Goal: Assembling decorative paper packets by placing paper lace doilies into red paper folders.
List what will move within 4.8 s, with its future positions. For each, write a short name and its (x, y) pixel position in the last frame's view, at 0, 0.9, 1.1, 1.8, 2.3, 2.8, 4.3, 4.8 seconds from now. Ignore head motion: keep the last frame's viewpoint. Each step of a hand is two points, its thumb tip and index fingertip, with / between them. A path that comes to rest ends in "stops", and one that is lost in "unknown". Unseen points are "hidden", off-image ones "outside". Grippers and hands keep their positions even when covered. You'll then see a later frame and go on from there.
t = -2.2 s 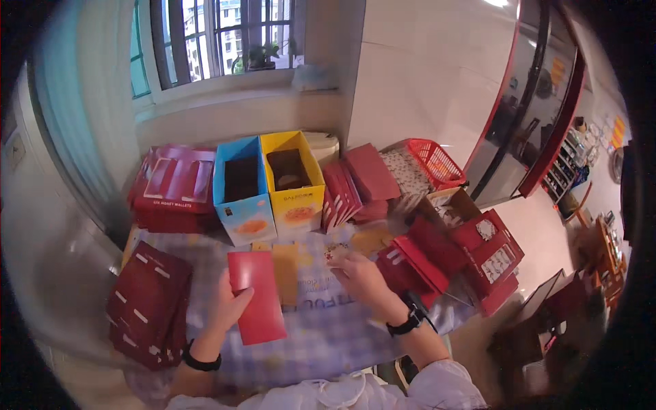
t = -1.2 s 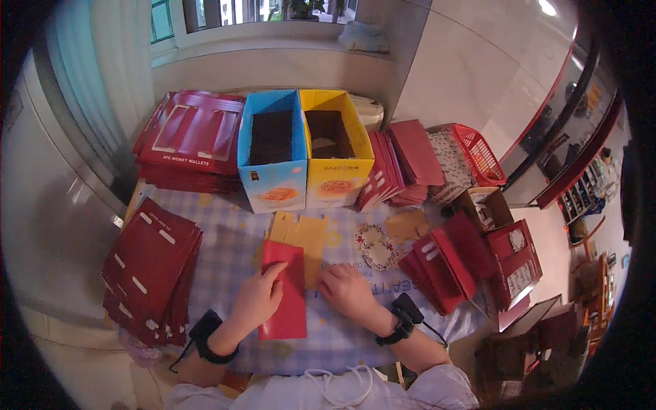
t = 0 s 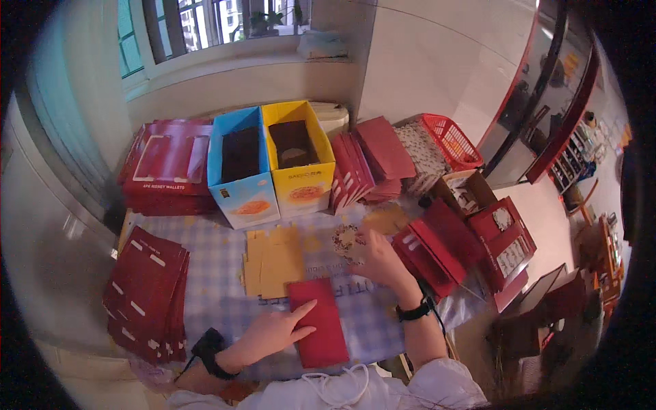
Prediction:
red paper folder: (318, 322) (316, 338) stops
floral paper doily: (355, 246) (302, 277) (297, 286) (304, 293) (304, 293) (308, 292) (326, 281) (310, 294)
left hand: (313, 333)/(312, 303) (296, 300)/(295, 289) (292, 299)/(295, 290) (300, 308)/(302, 297) (300, 308)/(302, 297) (301, 310)/(303, 298) (298, 306)/(299, 298) (288, 304)/(291, 295)
right hand: (353, 260)/(362, 233) (328, 276)/(338, 263) (323, 281)/(331, 271) (312, 300)/(313, 292) (311, 301)/(314, 293) (312, 297)/(319, 291) (333, 288)/(337, 278) (347, 270)/(353, 261)

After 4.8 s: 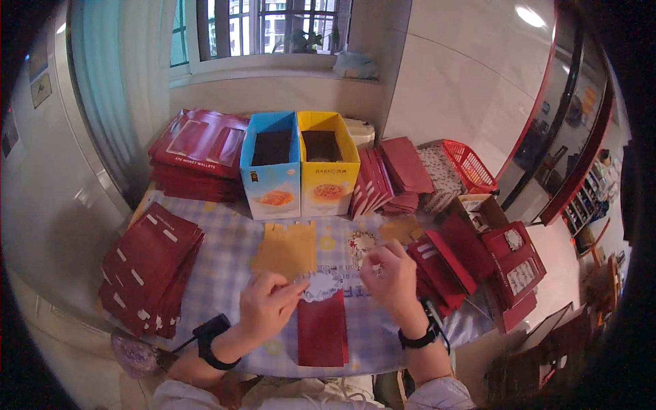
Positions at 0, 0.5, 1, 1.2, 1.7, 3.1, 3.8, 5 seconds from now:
floral paper doily: (321, 286) (317, 294) (315, 300) (316, 309) (313, 282) (326, 308) stops
left hand: (297, 293)/(301, 284) (288, 294)/(306, 280) (302, 300)/(314, 279) (305, 303)/(312, 276) (312, 304)/(299, 272) (320, 327)/(320, 288) (320, 326)/(319, 289) (321, 326)/(318, 294)
right hand: (361, 268)/(368, 260) (373, 268)/(377, 269) (348, 271)/(345, 258) (329, 293)/(324, 283) (330, 288)/(339, 275) (338, 359)/(323, 344) (338, 358)/(324, 344) (344, 333)/(330, 312)

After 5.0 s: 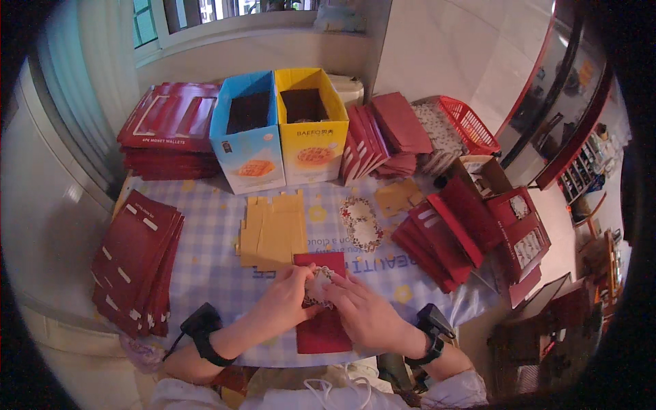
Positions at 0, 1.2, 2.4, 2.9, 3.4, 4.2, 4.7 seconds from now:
red paper folder: (322, 307) (325, 299) (360, 148) (372, 133) (359, 143) (373, 136) hidden
floral paper doily: (321, 287) (323, 279) (370, 132) (381, 119) (352, 123) hidden hidden
left hand: (317, 307)/(312, 272) (306, 283)/(296, 244) (289, 257)/(282, 238) (290, 257)/(284, 242) (297, 264)/(293, 251) (300, 274)/(296, 260) (306, 283)/(305, 270)
right hand: (343, 314)/(326, 293) (336, 292)/(342, 256) (375, 145)/(362, 137) (387, 128)/(377, 124) (354, 129)/(356, 120) (377, 117)/(376, 115) (466, 216)/(479, 195)

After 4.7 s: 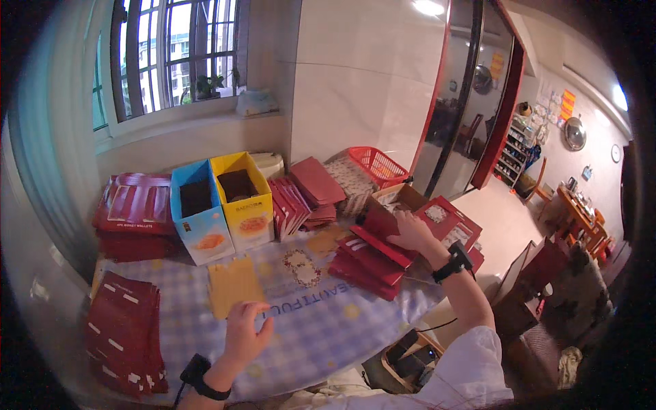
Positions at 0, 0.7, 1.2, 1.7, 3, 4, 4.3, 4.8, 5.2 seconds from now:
red paper folder: (390, 228) (302, 255) (254, 289) (271, 293) (277, 312) (293, 342) stops
left hand: (269, 321)/(265, 310) (252, 307)/(256, 295) (251, 306)/(247, 296) (293, 336)/(269, 295) (268, 331)/(252, 297) (306, 368)/(305, 335) (306, 368)/(303, 336) (307, 368)/(304, 336) (311, 368)/(308, 334)
right hand: (388, 237)/(395, 218) (339, 254)/(331, 244) (286, 272)/(279, 249) (269, 329)/(279, 266) (294, 306)/(267, 296) (280, 295)/(276, 287) (272, 304)/(271, 300) (278, 300)/(276, 296) (307, 278)/(302, 255)

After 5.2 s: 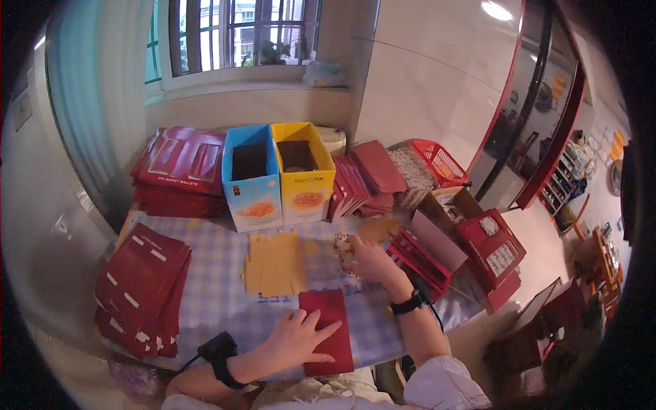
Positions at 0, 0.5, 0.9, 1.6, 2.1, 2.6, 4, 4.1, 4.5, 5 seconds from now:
floral paper doily: (350, 260) (356, 264) (332, 278) (300, 288) (301, 288) (300, 292) (308, 301) (308, 302) (311, 288) (315, 296)
left hand: (332, 360)/(338, 324) (334, 357)/(336, 321) (328, 322)/(315, 299) (303, 306)/(303, 297) (308, 311)/(304, 291) (291, 291)/(282, 283) (301, 310)/(305, 300) (301, 310)/(304, 302) (299, 295)/(294, 288) (305, 307)/(299, 306)
right hand: (349, 265)/(350, 240) (352, 262)/(356, 236) (339, 262)/(343, 245) (315, 309)/(313, 282) (318, 311)/(316, 280) (321, 295)/(324, 271) (328, 303)/(328, 287) (328, 303)/(329, 290) (331, 279)/(347, 263) (332, 277)/(345, 260)

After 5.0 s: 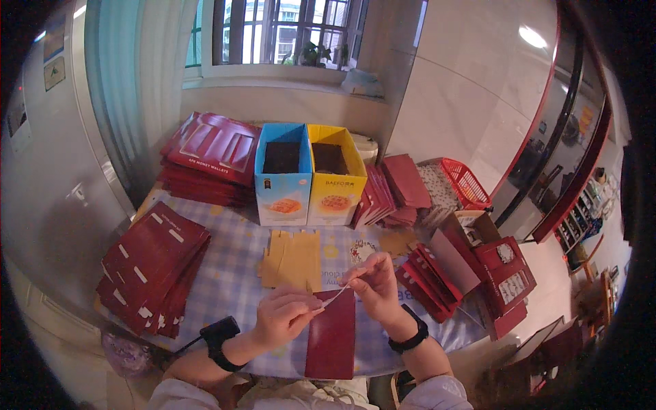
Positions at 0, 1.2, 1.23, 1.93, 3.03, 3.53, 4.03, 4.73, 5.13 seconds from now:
floral paper doily: (334, 297) (322, 289) (322, 289) (320, 287) (344, 273) (329, 291) (337, 295) (328, 305) (321, 291)
left hand: (318, 308)/(313, 305) (310, 294)/(310, 288) (310, 295)/(310, 288) (310, 292)/(307, 286) (313, 294)/(312, 286) (315, 294)/(314, 292) (314, 300)/(317, 290) (314, 301)/(318, 281) (323, 310)/(316, 279)
right hand: (350, 281)/(365, 267) (331, 291)/(330, 285) (331, 290)/(330, 286) (331, 293)/(332, 280) (356, 273)/(360, 266) (342, 284)/(346, 277) (388, 261)/(391, 255) (341, 292)/(338, 278) (331, 292)/(338, 272)

